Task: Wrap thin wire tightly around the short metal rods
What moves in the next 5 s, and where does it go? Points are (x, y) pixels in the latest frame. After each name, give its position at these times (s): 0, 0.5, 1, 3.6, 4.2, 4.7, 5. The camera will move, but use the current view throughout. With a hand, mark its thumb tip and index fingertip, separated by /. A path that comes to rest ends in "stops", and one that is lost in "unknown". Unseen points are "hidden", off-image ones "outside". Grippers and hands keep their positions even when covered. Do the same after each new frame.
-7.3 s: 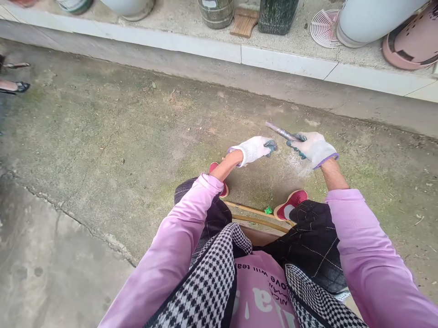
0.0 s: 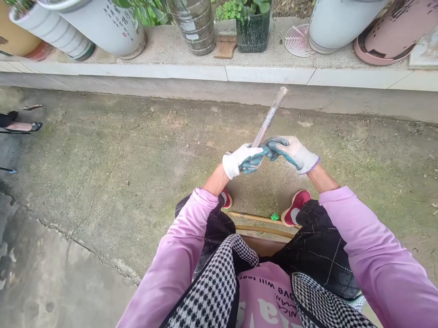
long metal rod wrapped with wire: (264, 126) (249, 170) hidden (233, 173) (249, 188) (244, 192) (244, 194)
left hand: (271, 148)/(263, 156) (241, 173)/(241, 172) unknown
right hand: (265, 145)/(267, 150) (276, 158)/(275, 161) (275, 185)/(279, 184) (259, 195)/(259, 197) (265, 186)/(262, 191) (263, 197)/(262, 198) (263, 195)/(262, 196)

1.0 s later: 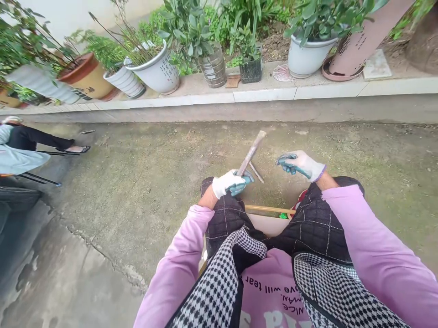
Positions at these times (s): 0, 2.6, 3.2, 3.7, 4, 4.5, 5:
long metal rod wrapped with wire: hidden (240, 166) (253, 174) (251, 186) (250, 188) (250, 185) (251, 169)
right hand: (273, 164)/(277, 166) (263, 181)/(263, 185) (267, 174)/(266, 180) (267, 185)/(267, 188) (266, 182)/(266, 185) (265, 182)/(264, 184) (265, 176)/(264, 180)

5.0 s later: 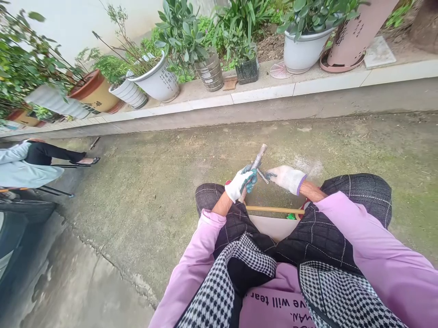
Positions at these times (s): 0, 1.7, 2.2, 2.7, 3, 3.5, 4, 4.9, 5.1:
long metal rod wrapped with wire: (253, 169) (251, 167) (253, 166) (257, 171) (260, 174) (255, 173) (258, 201) (255, 182) (256, 187)

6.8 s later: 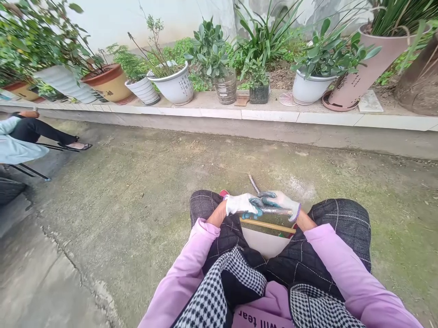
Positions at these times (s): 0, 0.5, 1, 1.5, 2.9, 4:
long metal rod wrapped with wire: (266, 207) (265, 203) (263, 198) (255, 187) (252, 185) (263, 206)

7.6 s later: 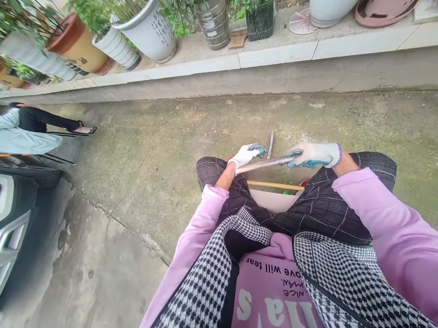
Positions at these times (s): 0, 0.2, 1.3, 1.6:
long metal rod wrapped with wire: (275, 161) (275, 160) (283, 153) (282, 155)
short metal rod wrapped with wire: (271, 145) (277, 148) (283, 147) (284, 147)
right hand: (286, 170)/(285, 168) (284, 169)/(286, 166) (288, 153)/(293, 153) (294, 162)/(288, 159)

